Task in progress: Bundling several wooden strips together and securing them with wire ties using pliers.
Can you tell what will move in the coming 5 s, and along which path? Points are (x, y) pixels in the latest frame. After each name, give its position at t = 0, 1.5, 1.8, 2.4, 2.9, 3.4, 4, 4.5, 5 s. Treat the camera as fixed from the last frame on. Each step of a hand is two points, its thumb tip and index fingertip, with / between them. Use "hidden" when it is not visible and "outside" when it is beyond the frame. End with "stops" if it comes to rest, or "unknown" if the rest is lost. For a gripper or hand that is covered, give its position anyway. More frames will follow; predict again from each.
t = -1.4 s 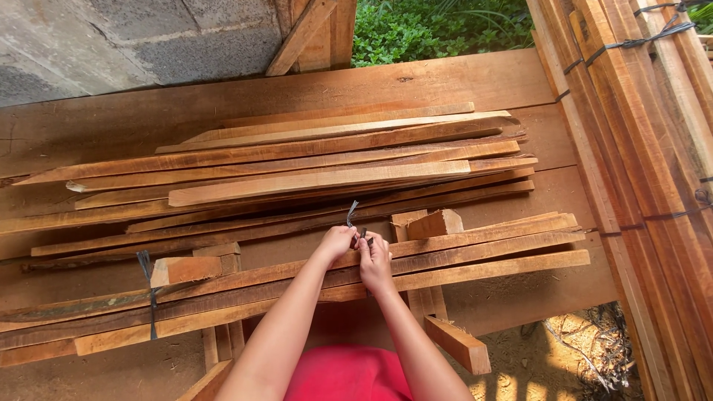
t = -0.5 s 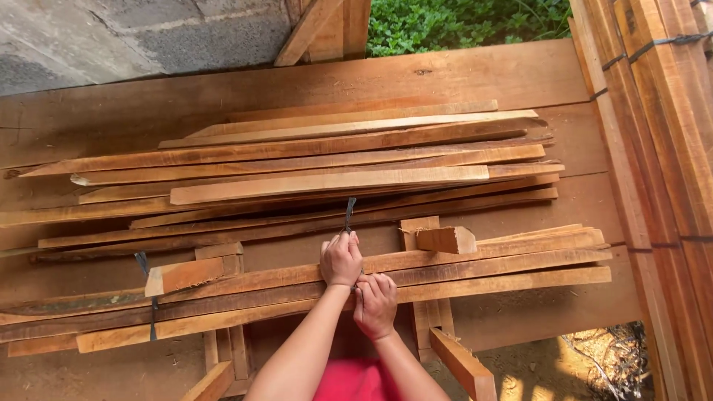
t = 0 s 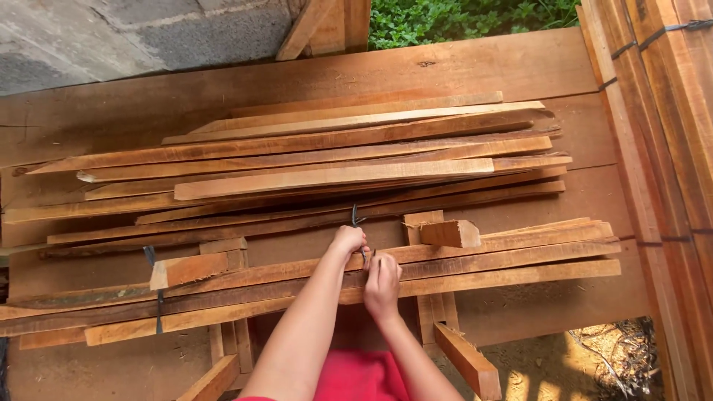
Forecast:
left hand: (360, 231)/(367, 239) (361, 224)/(358, 239) (360, 225)/(359, 240) (369, 247)/(369, 251) (366, 239)/(368, 252) stops
right hand: (374, 258)/(369, 272) (363, 262)/(372, 270) (365, 263)/(370, 271) (366, 266)/(371, 275) (369, 261)/(370, 268) (368, 263)/(368, 269) (362, 264)/(366, 272) (373, 232)/(366, 251) (366, 263)/(364, 281)

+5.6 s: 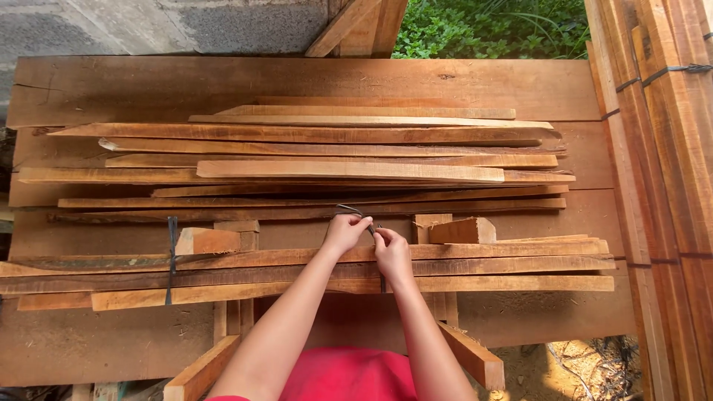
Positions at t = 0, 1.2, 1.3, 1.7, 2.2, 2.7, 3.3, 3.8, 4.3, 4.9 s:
black tie cord: (372, 231) (381, 237) stops
left hand: (370, 222)/(368, 227) (374, 239)/(376, 235) (374, 238)/(375, 236) (377, 241)/(378, 240) (377, 242)/(378, 240) (380, 242)/(380, 240) (380, 239)/(380, 238) (379, 235)/(378, 236) (381, 231)/(378, 233) (384, 238)/(379, 239)
right hand: (376, 237)/(375, 233) (382, 234)/(378, 237) (379, 236)/(379, 235) (383, 240)/(376, 236) (384, 242)/(380, 240) (384, 245)/(384, 249) (370, 251)/(382, 253) (380, 245)/(388, 246) (382, 262)/(386, 273) (375, 256)/(383, 267)

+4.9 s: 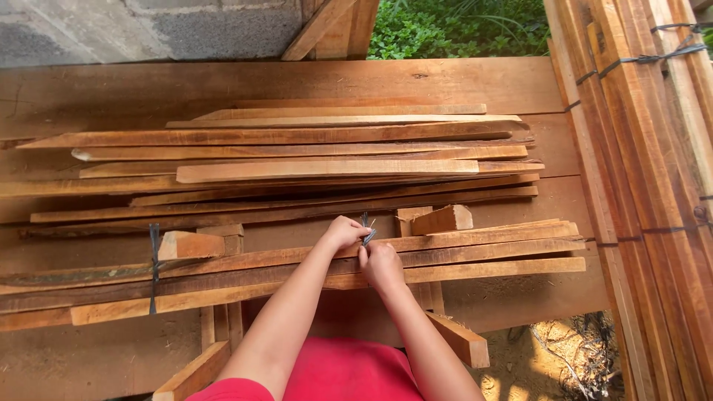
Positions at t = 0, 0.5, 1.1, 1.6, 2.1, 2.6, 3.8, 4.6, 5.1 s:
bundle of wooden strips: (294, 271) (294, 271) (294, 277) (288, 270) (289, 307) (296, 342) (301, 343) (293, 332) (277, 341)
black tie cord: (367, 236) (367, 238) (386, 304) stops
left hand: (369, 233)/(365, 235) (367, 227)/(365, 234) (295, 255)/(282, 239) (292, 255)/(284, 245) (296, 295)/(284, 275) (289, 331)/(291, 288) (292, 330)/(286, 289) (290, 328)/(286, 290) (269, 352)/(275, 346)
right hand: (361, 250)/(369, 261) (364, 253)/(369, 263) (318, 259)/(328, 244) (301, 271)/(325, 253) (309, 296)/(330, 260) (326, 333)/(331, 292) (317, 338)/(333, 296) (317, 335)/(332, 293) (330, 342)/(340, 282)

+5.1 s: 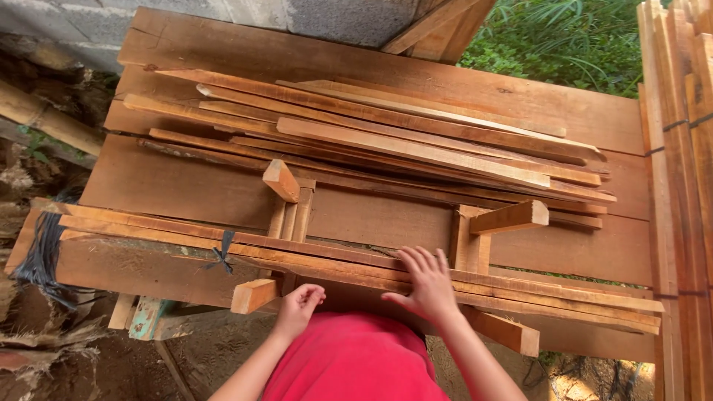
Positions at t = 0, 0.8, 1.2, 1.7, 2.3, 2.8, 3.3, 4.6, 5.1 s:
bundle of wooden strips: (351, 268) (352, 266) (351, 264) (348, 264) (347, 266) (352, 268) (358, 271) (349, 268) (403, 266)
left hand: (320, 294)/(324, 292) (304, 245)/(316, 259) (303, 247)/(317, 257) (292, 245)/(319, 251) (286, 252)/(305, 257) (346, 256)/(349, 285) (386, 259)/(402, 267) (277, 277)/(304, 245) (309, 276)/(323, 254)
right hand: (379, 299)/(399, 248) (411, 301)/(424, 260) (360, 259)/(379, 246) (308, 260)/(320, 241) (302, 250)/(313, 250) (400, 269)/(422, 279) (395, 278)/(421, 280) (466, 300)/(465, 257) (550, 312)/(545, 260)

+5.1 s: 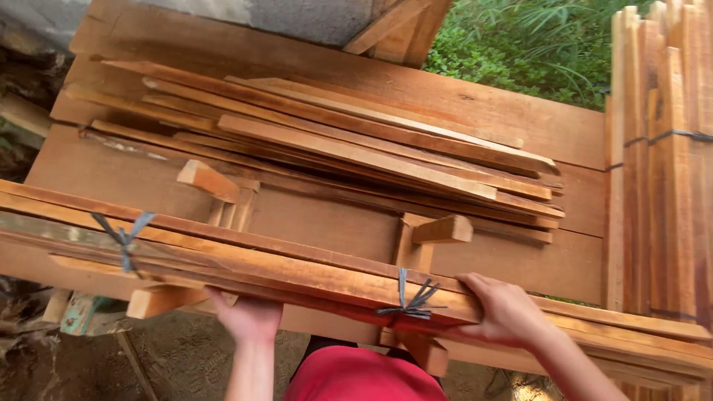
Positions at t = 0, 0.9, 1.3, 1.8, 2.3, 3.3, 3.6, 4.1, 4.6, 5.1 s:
bundle of wooden strips: (306, 278) (663, 347) outside outside outside outside outside stops
left hand: (206, 284)/(239, 260) outside outside outside outside outside outside (632, 217)/(640, 193) (393, 195)/(392, 176) (319, 199)/(314, 182)
right hand: (457, 332)/(461, 279) outside outside outside outside outside outside outside (490, 255)/(514, 224) (430, 226)/(439, 205)

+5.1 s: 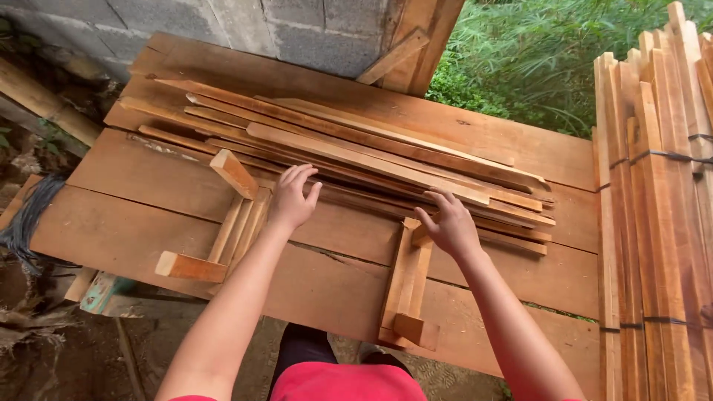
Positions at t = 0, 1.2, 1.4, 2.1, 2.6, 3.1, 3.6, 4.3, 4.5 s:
short pale wooden strip: (365, 163) (365, 163) (366, 170) (359, 186) (345, 198) stops
long brown wooden strip: (329, 164) (329, 164) (329, 164) (329, 164) (329, 164) (334, 170) (343, 162) (321, 203) (323, 207)
left hand: (320, 186)/(317, 172) (253, 158)/(250, 153) (278, 154)/(272, 143) (303, 169)/(305, 158) (305, 183)/(298, 174) (304, 174)/(305, 156) (280, 157)/(283, 141) (271, 201)/(277, 183) (273, 206)/(280, 185)
right hand: (416, 212)/(425, 194) (410, 191)/(427, 195) (382, 177)/(401, 177) (370, 186)/(371, 169) (357, 194)/(363, 183) (367, 190)/(374, 173) (373, 178)/(382, 160) (351, 216)/(363, 205) (351, 223)/(364, 206)

